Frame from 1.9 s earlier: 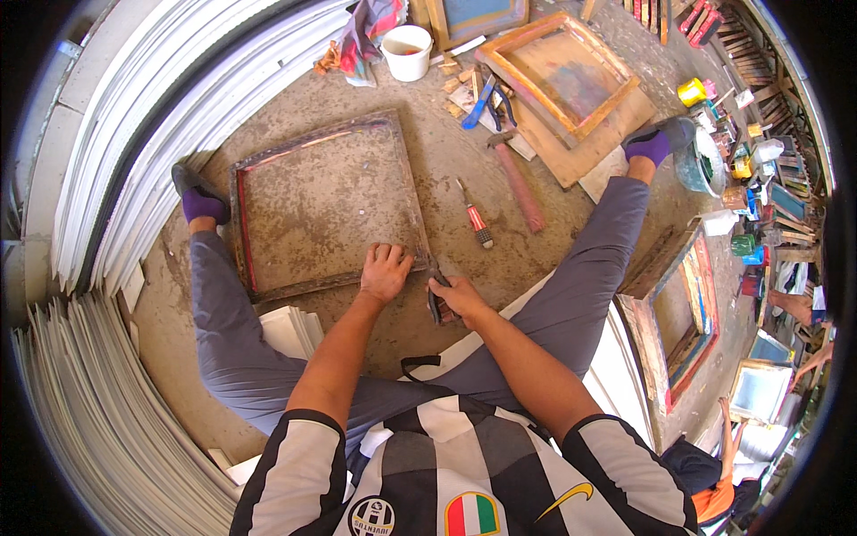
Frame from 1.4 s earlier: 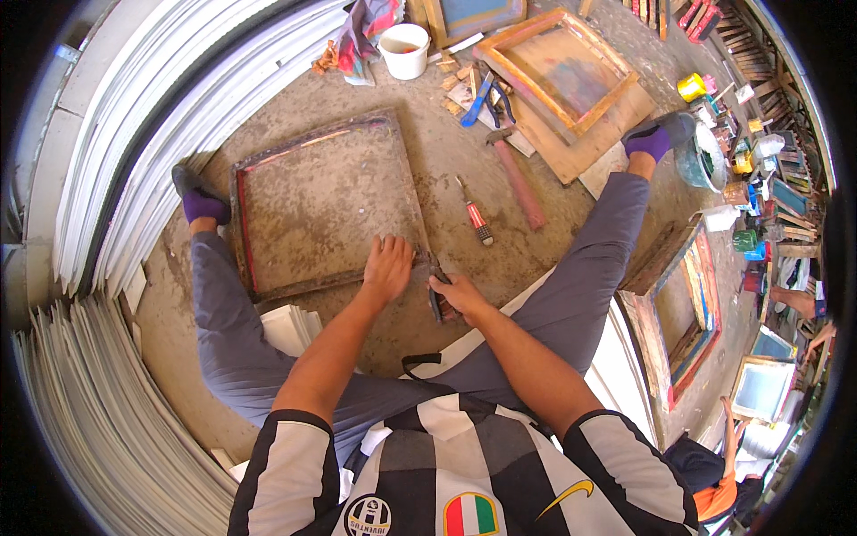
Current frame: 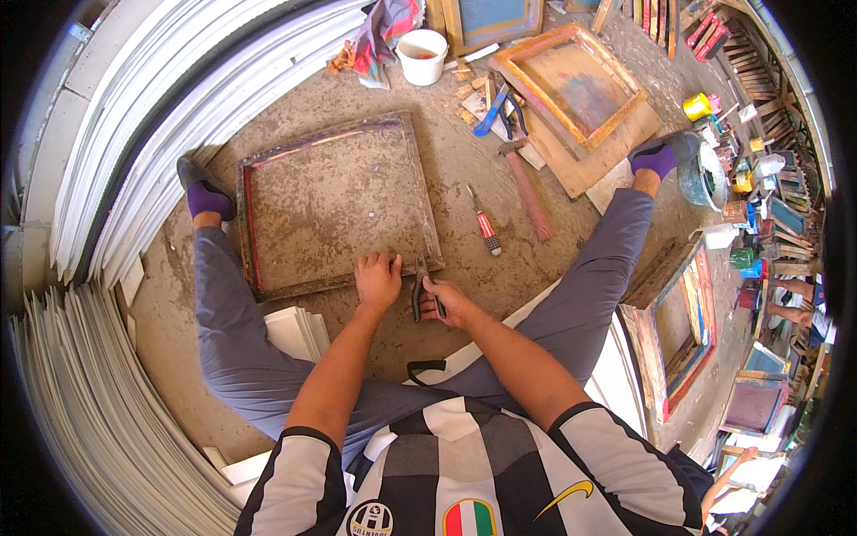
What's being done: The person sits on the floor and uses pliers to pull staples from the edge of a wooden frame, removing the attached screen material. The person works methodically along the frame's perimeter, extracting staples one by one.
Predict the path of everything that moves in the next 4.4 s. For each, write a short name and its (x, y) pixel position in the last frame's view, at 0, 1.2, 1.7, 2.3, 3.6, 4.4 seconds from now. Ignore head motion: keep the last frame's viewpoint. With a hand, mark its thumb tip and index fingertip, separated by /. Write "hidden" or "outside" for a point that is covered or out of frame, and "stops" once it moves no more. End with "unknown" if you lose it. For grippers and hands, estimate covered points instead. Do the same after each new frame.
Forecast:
black-handled pliers: (423, 287) (425, 287) (432, 286) (441, 276) (433, 286) (444, 283)
left hand: (398, 259)/(390, 258) (410, 277)/(399, 264) stops
right hand: (422, 276)/(414, 288) (422, 270)/(419, 287) (426, 272)/(428, 286) (436, 271)/(435, 278) (433, 272)/(425, 288) (444, 268)/(433, 282)

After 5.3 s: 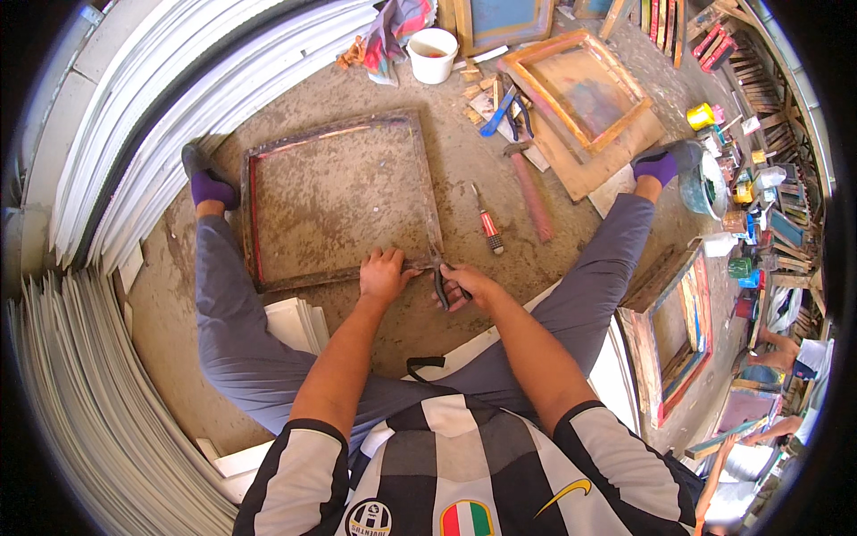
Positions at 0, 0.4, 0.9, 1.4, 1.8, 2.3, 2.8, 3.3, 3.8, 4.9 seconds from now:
black-handled pliers: (441, 279) (447, 272) (428, 276) (437, 277) (429, 277) (429, 277) (441, 272) (449, 283) (432, 283) (422, 283)
left hand: (414, 272)/(398, 259) (417, 274)/(399, 254) (415, 273)/(400, 258) (418, 274)/(401, 258) (415, 274)/(399, 259) (414, 274)/(399, 260) (415, 272)/(400, 257) (415, 271)/(399, 254) (402, 271)/(387, 259) (393, 271)/(376, 260)
right hand: (442, 264)/(433, 280) (444, 257)/(444, 280) (433, 261)/(422, 274) (437, 262)/(437, 275) (431, 261)/(423, 278) (428, 260)/(422, 277) (440, 252)/(431, 272) (448, 271)/(444, 286) (428, 273)/(427, 285) (424, 270)/(418, 283)

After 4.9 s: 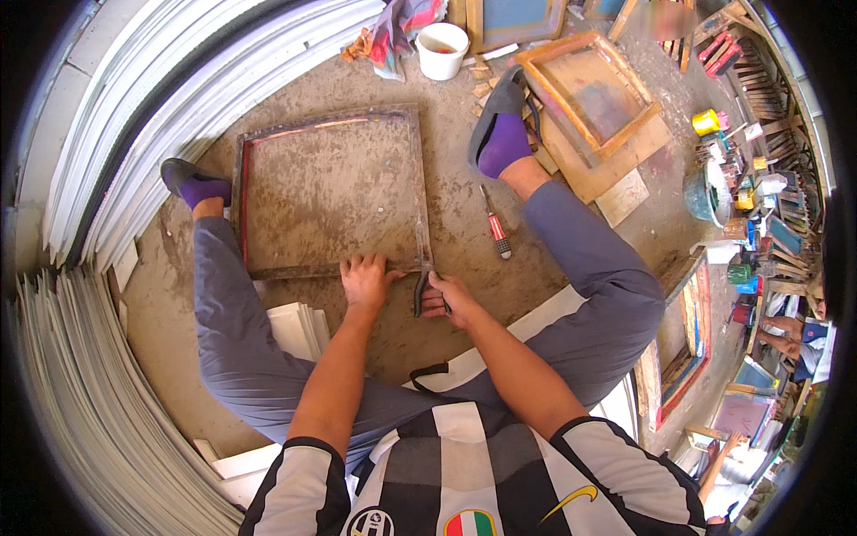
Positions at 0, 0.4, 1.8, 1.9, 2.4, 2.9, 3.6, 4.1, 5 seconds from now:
black-handled pliers: (426, 285) (423, 298) (426, 287) (427, 281) (421, 277) (422, 275) (420, 276) (418, 272) (467, 246)
left hand: (396, 273)/(379, 261) (400, 274)/(388, 257) (402, 279)/(398, 259) (404, 277)/(400, 258) (403, 274)/(400, 258) (404, 273)/(401, 258) (401, 270)/(399, 257) (399, 264)/(396, 258) (432, 263)/(413, 246)
right hand: (428, 273)/(422, 285) (429, 285)/(422, 294) (429, 275)/(425, 285) (428, 270)/(424, 283) (423, 264)/(412, 280) (424, 251)/(411, 272) (425, 261)/(414, 276) (422, 252)/(408, 274) (474, 236)/(454, 254)

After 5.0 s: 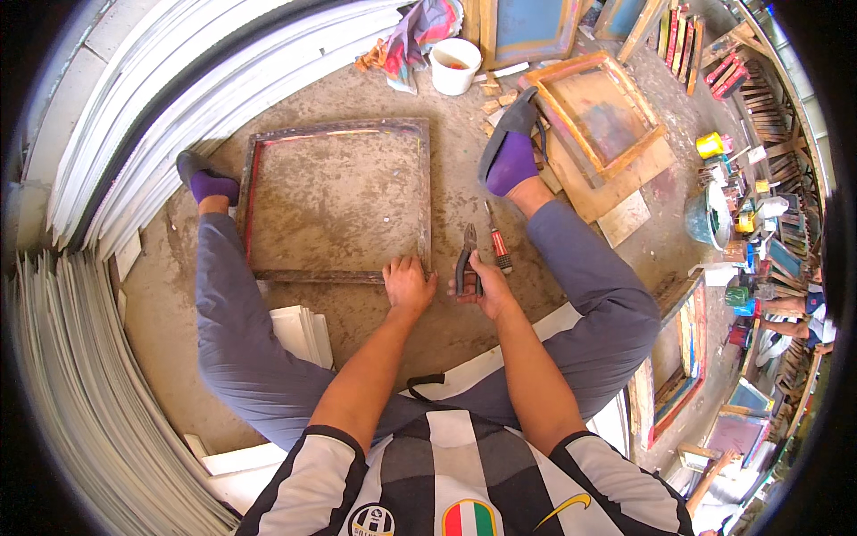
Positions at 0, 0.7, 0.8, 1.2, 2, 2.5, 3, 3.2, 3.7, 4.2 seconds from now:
dark worn wooden frame: (337, 201) (336, 197) (340, 188) (345, 180) stops
black-handled pliers: (469, 260) (439, 280) (423, 286) (402, 291) (408, 286) (409, 291) (404, 298) (398, 299) (402, 293) (409, 280)
left hand: (433, 275)/(415, 257) (401, 284)/(391, 267) (385, 291)/(378, 269) (377, 295)/(370, 270) (373, 285)/(364, 271) (373, 271)/(365, 270) (377, 256)/(359, 261) (378, 239)/(358, 258) (357, 259)/(348, 263) (361, 271)/(355, 271)
right hand: (475, 250)/(455, 267) (440, 274)/(434, 286) (422, 285)/(421, 295) (402, 290)/(408, 297) (407, 275)/(408, 290) (411, 283)/(410, 296) (404, 292)/(407, 304) (398, 292)/(403, 306) (402, 288)/(408, 297) (404, 275)/(418, 282)

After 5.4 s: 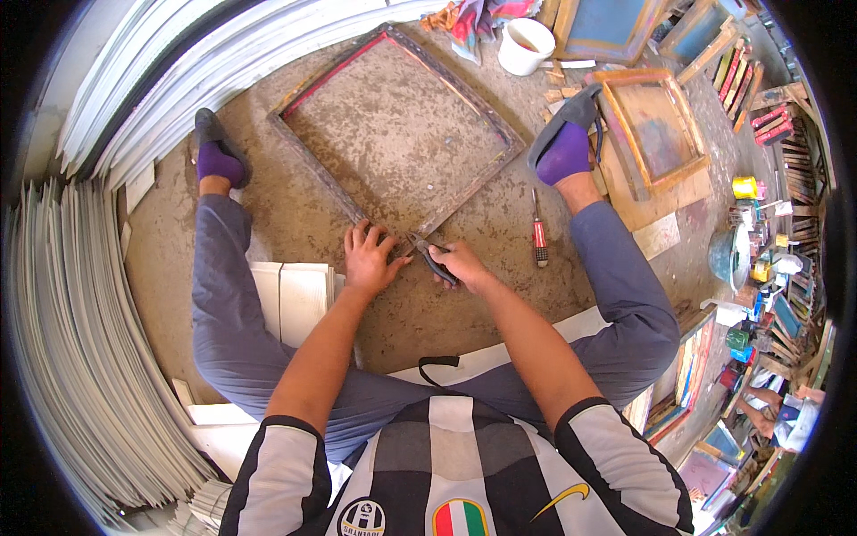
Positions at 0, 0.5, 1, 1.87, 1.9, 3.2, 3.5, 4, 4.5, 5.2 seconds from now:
left hand: (406, 258)/(395, 240) (408, 256)/(397, 239) (418, 238)/(413, 227) (406, 227)/(398, 226) (406, 230)/(398, 228) (412, 243)/(408, 239) (410, 248)/(406, 236) (408, 252)/(407, 234) (403, 255)/(401, 236) (399, 256)/(399, 235)
right hand: (431, 247)/(436, 265) (430, 252)/(437, 272) (451, 265)/(449, 271) (439, 257)/(435, 264) (438, 256)/(435, 262) (433, 248)/(421, 262) (435, 249)/(424, 265) (426, 236)/(419, 256) (446, 260)/(441, 269) (426, 249)/(413, 258)

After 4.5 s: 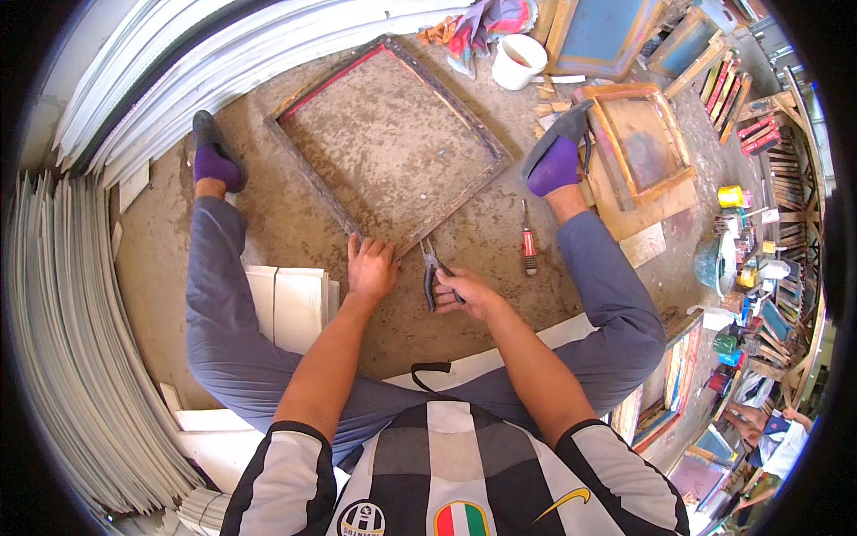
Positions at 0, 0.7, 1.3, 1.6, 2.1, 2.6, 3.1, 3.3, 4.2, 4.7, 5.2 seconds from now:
black-handled pliers: (433, 272) (409, 264) (405, 269) (407, 266) (416, 264) (423, 260) (406, 248) (419, 248) (427, 262) (436, 253) (438, 248)
right hand: (436, 268)/(431, 278) (417, 258)/(404, 267) (412, 256)/(397, 270) (414, 253)/(403, 271) (421, 249)/(411, 267) (424, 246)/(419, 268) (409, 229)/(402, 253) (421, 241)/(417, 260) (432, 255)/(429, 267) (435, 241)/(434, 257) (436, 237)/(434, 257)

